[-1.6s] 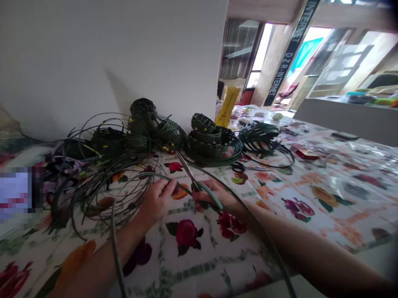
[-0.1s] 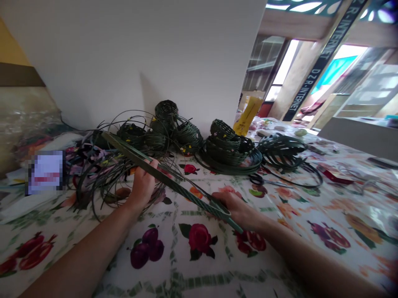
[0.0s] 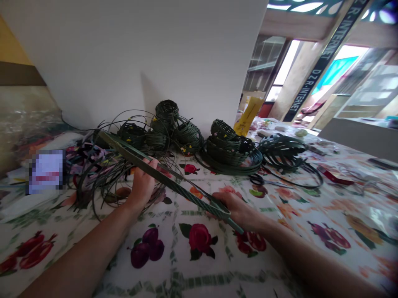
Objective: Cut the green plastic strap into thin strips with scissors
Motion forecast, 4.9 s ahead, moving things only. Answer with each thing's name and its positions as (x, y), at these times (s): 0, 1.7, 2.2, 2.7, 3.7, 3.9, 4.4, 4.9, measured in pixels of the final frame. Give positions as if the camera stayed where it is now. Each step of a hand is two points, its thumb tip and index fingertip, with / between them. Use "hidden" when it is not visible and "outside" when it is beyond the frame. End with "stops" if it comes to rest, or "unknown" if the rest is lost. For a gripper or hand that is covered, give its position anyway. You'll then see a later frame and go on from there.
scissors with mint-green handles: (210, 199) (212, 201) (211, 206) (212, 206) (213, 207) stops
long green plastic strap: hidden (147, 160) (150, 159) (152, 159) (169, 167) stops
right hand: (206, 212)/(216, 213) (210, 213)/(221, 218) (207, 216)/(219, 223) (206, 216)/(220, 221) (206, 216)/(217, 217) stops

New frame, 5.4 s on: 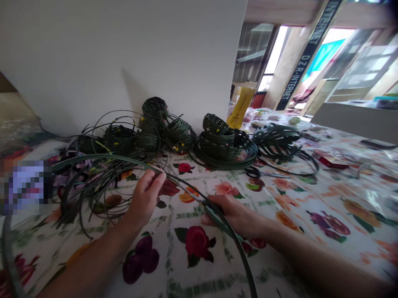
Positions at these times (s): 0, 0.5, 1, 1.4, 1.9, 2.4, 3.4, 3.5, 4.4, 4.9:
scissors with mint-green handles: (210, 209) (210, 210) (209, 210) (209, 210) (209, 209) (209, 211) (204, 214) stops
right hand: (201, 222)/(214, 218) (202, 221)/(214, 220) (202, 222)/(214, 219) (202, 223)/(212, 221) (201, 219)/(213, 219) (200, 220)/(216, 222) (197, 224)/(208, 227) (197, 223)/(209, 227) (195, 223)/(206, 230) (194, 223)/(206, 233)

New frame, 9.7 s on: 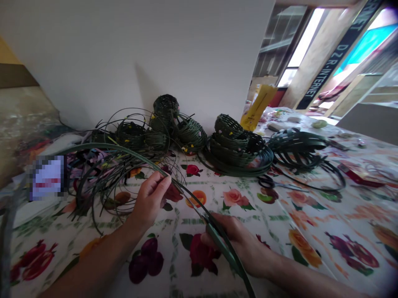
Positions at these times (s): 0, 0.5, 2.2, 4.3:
long green plastic strap: (163, 172) (165, 173) (159, 172) (154, 170)
left hand: (173, 177)/(170, 187) (174, 178)/(171, 188) (170, 176)/(167, 186) (165, 172)/(160, 183)

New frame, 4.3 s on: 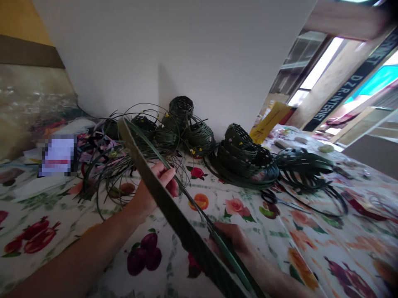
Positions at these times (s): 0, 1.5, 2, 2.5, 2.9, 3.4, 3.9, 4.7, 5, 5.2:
left hand: (179, 170)/(171, 179) (176, 168)/(170, 178) (177, 169)/(169, 178) (179, 170)/(171, 180) (179, 169)/(171, 178) (186, 175)/(181, 185) (185, 175)/(181, 185) (179, 168)/(178, 180) stops
right hand: (205, 243)/(219, 254) (205, 243)/(217, 250) (204, 246)/(211, 254) (205, 244)/(217, 251) (206, 241)/(219, 252) (205, 238)/(214, 247) stops

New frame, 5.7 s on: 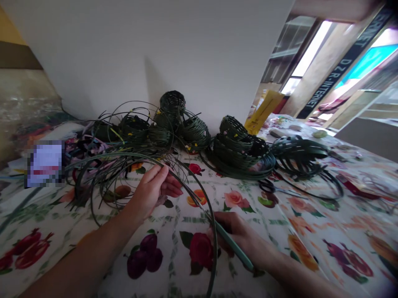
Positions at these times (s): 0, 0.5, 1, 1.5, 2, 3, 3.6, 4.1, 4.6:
left hand: (172, 166)/(171, 174) (173, 169)/(169, 178) (176, 171)/(173, 182) (177, 171)/(173, 183) (178, 171)/(177, 179) (174, 170)/(175, 178) (173, 168)/(173, 176) (172, 166)/(169, 179) (173, 167)/(168, 181)

